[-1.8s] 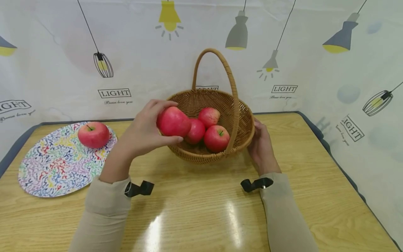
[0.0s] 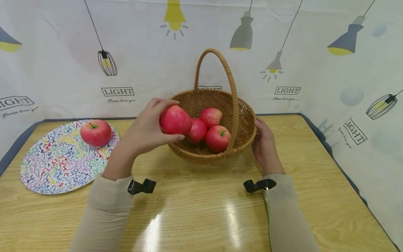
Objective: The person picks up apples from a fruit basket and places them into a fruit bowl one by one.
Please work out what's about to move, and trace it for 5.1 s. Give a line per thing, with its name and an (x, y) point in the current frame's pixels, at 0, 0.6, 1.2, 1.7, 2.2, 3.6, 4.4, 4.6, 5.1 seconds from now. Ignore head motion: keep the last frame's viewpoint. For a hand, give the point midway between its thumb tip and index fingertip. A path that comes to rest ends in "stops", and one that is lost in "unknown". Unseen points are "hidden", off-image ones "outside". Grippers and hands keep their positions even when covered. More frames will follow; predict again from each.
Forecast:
red apple: (176, 121) (177, 122) (178, 123) (178, 123) (178, 123) (180, 123) (186, 129) stops
left hand: (183, 120) (185, 121) (186, 121) (186, 121) (186, 121) (186, 121) (192, 128) stops

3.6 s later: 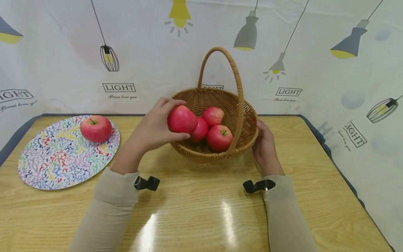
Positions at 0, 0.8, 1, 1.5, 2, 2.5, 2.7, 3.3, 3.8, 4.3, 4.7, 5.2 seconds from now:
red apple: (182, 121) (188, 127) (189, 127) (189, 127) (188, 126) (187, 125) (187, 125) (187, 125) (189, 126) (189, 126) (180, 118) (173, 114)
left hand: (189, 120) (194, 127) stops

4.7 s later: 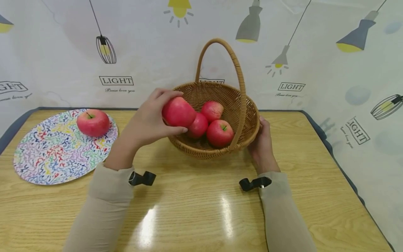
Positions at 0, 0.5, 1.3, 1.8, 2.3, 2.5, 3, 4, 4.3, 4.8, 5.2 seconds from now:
red apple: (179, 113) (172, 109) (167, 106) (158, 105) (153, 102) (151, 100) (144, 103) (113, 111) (104, 110) (74, 108) (57, 110)
left hand: (187, 114) (180, 109) (175, 107) (166, 106) (169, 98) (165, 94) (159, 96) (131, 103) (123, 102) (92, 99) (74, 99)

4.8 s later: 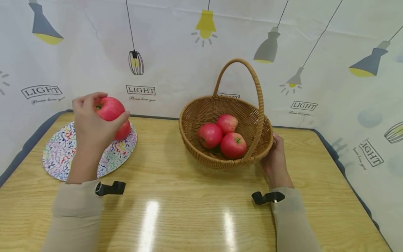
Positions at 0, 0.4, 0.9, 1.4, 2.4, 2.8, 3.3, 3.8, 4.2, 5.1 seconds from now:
red apple: (110, 111) (94, 113) (81, 118) (77, 125) (80, 133) (83, 133) (86, 130) stops
left hand: (121, 104) (104, 104) (91, 109) (86, 118) (89, 125) (91, 128) (95, 125) (92, 120) (101, 99) (160, 78)

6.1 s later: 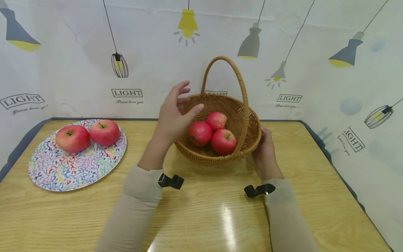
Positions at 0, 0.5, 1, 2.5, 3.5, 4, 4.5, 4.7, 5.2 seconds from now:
red apple: (200, 134) (200, 134) (200, 134) (194, 139) (205, 123) (190, 115) (158, 120) (146, 123) (117, 133)
left hand: (197, 95) (207, 107) (208, 119) (202, 138) (208, 113) (193, 108) (163, 112) (152, 116) (124, 124)

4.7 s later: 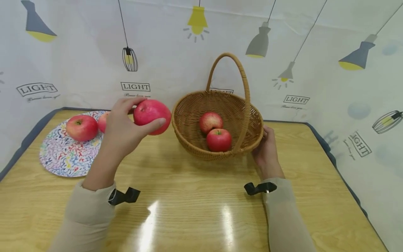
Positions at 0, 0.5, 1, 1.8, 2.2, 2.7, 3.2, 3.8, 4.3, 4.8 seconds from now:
red apple: (152, 117) (123, 125) (84, 120) (43, 124) (33, 130) (46, 134) (50, 139) (55, 140) stops
left hand: (159, 109) (131, 117) (91, 110) (48, 115) (39, 121) (52, 127) (57, 131) (61, 131) (61, 130) (34, 106)

